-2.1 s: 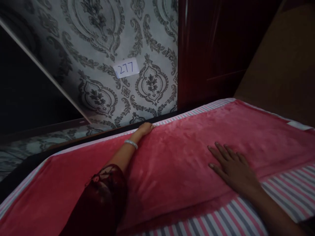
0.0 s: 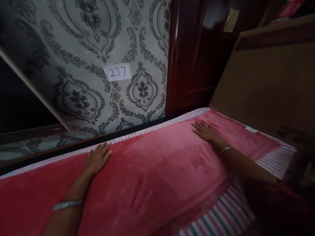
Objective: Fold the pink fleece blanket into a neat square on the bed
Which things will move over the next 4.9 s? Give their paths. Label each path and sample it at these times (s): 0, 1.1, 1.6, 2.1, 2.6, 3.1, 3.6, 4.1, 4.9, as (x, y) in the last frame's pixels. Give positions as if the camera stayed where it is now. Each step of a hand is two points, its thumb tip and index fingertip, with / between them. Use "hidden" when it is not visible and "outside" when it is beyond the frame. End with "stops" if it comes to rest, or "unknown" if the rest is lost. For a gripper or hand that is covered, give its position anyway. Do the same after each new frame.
left hand: (109, 152)/(110, 146) (147, 153)/(151, 142) (148, 152)/(150, 141) (149, 150)/(149, 140) (149, 151)/(150, 140) (166, 162)/(168, 150) (185, 200)/(200, 185) (195, 214)/(201, 189) (186, 166)/(184, 155)
right hand: (193, 129)/(192, 124) (207, 113)/(206, 110) (204, 110)/(204, 107) (197, 139)/(193, 129) (236, 129)/(234, 123) (189, 158)/(183, 145) (243, 135)/(243, 129) (241, 133)/(242, 131) (176, 146)/(173, 138)

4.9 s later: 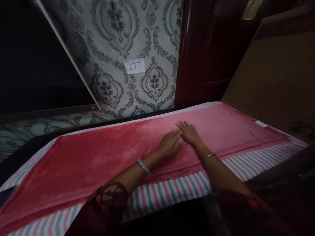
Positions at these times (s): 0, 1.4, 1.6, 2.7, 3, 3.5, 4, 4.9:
left hand: (181, 141)/(182, 135) (171, 145)/(165, 134) (186, 157)/(185, 147) (104, 138)/(103, 133) (105, 137)/(103, 133) (103, 134)/(103, 131) (115, 165)/(117, 153) (105, 162)/(105, 150)
right hand: (178, 129)/(176, 124) (179, 131)/(176, 126) (179, 131)/(176, 126) (100, 143)/(103, 135) (141, 128)/(142, 123) (204, 123)/(207, 121) (114, 174)/(114, 158) (131, 159)/(127, 146)

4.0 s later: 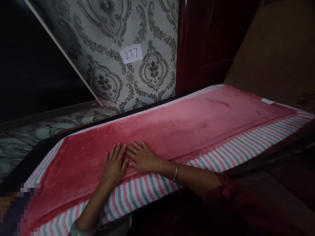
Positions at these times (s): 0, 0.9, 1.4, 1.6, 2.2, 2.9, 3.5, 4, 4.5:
left hand: (124, 157)/(125, 145) (114, 155)/(113, 144) (113, 161)/(109, 150) (113, 162)/(109, 150) (78, 174)/(74, 165) stops
right hand: (126, 164)/(123, 150) (140, 149)/(134, 138) unknown

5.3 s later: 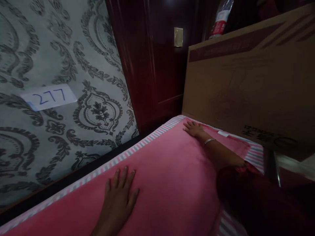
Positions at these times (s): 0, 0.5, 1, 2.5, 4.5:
left hand: (134, 189)/(133, 172) (134, 189)/(132, 173) (134, 187)/(132, 171) (150, 212)/(146, 185) unknown
right hand: (182, 128)/(181, 124) (182, 126)/(181, 122) (181, 134)/(180, 129) (180, 194)/(173, 172) unknown

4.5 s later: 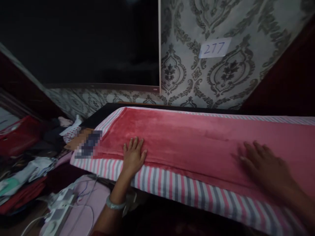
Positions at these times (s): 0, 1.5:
left hand: (144, 149)/(142, 140) (145, 121)/(144, 114)

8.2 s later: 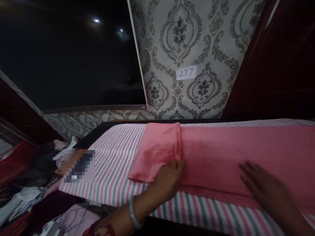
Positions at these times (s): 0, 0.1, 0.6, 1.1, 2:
pink fleece blanket: (217, 157) (218, 158) (220, 158) (223, 157) (224, 156)
left hand: (175, 176)/(184, 161) (176, 178)/(182, 160) (173, 177)/(176, 172) (189, 177)/(189, 176) (199, 181)/(199, 180)
right hand: (243, 176)/(236, 164) (234, 167)/(228, 158) (178, 132)/(179, 132) (182, 130)/(181, 131) (183, 129)/(187, 122)

